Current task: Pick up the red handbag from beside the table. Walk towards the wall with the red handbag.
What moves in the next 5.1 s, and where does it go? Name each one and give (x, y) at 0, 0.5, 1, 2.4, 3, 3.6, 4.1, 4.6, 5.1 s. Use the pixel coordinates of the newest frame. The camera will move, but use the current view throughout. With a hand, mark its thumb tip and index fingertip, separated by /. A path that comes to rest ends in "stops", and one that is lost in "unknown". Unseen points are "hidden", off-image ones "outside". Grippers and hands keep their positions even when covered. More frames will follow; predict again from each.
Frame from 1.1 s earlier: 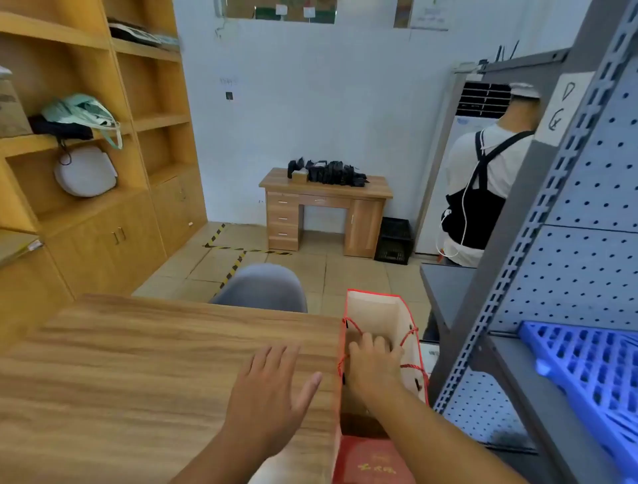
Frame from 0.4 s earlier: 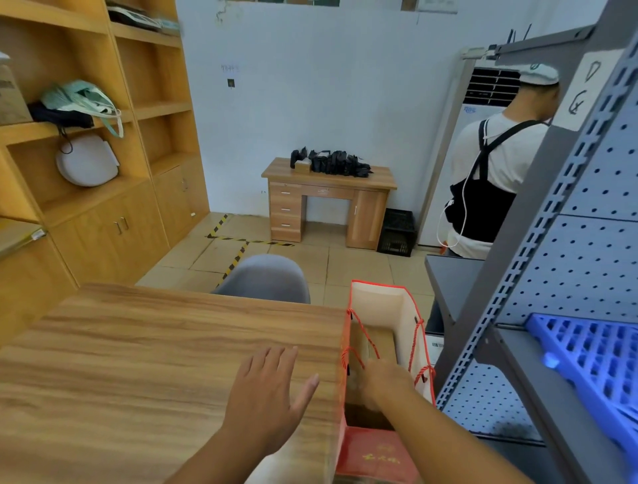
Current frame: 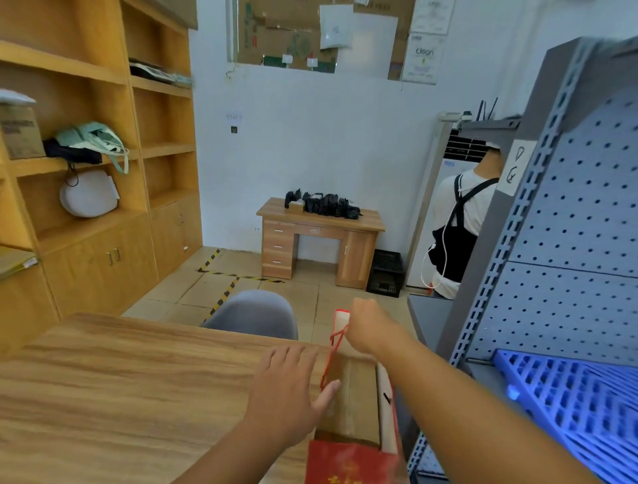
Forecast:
red paper gift bag: (357, 419) (308, 446) outside hidden hidden hidden hidden hidden outside
left hand: (340, 381)/(318, 359) (335, 363)/(308, 346) (186, 340)/(178, 337) unknown
right hand: (352, 327)/(352, 321) (300, 319)/(315, 319) (231, 341)/(252, 338) unknown

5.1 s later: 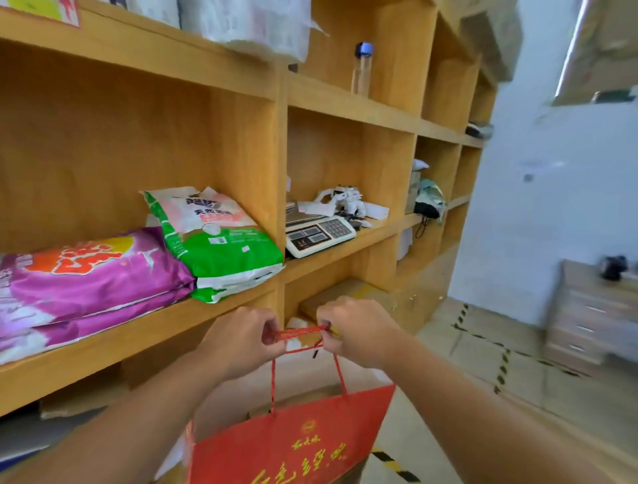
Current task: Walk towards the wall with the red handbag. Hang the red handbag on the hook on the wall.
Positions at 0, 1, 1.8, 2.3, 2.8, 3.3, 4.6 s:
red paper gift bag: (294, 434) (402, 312) (469, 265) (486, 240) (498, 226) (497, 216) (515, 199)
left hand: (286, 342)/(273, 342) (423, 263)/(415, 259) (476, 238)/(470, 235) (489, 222)/(487, 220) (501, 211)/(497, 210) (502, 201)/(499, 200) (517, 186)/(514, 186)
right hand: (326, 333)/(331, 333) (442, 269)/(445, 269) (492, 239)/(493, 240) (503, 222)/(504, 223) (513, 209)/(513, 210) (512, 201)/(513, 202) (525, 186)/(525, 187)

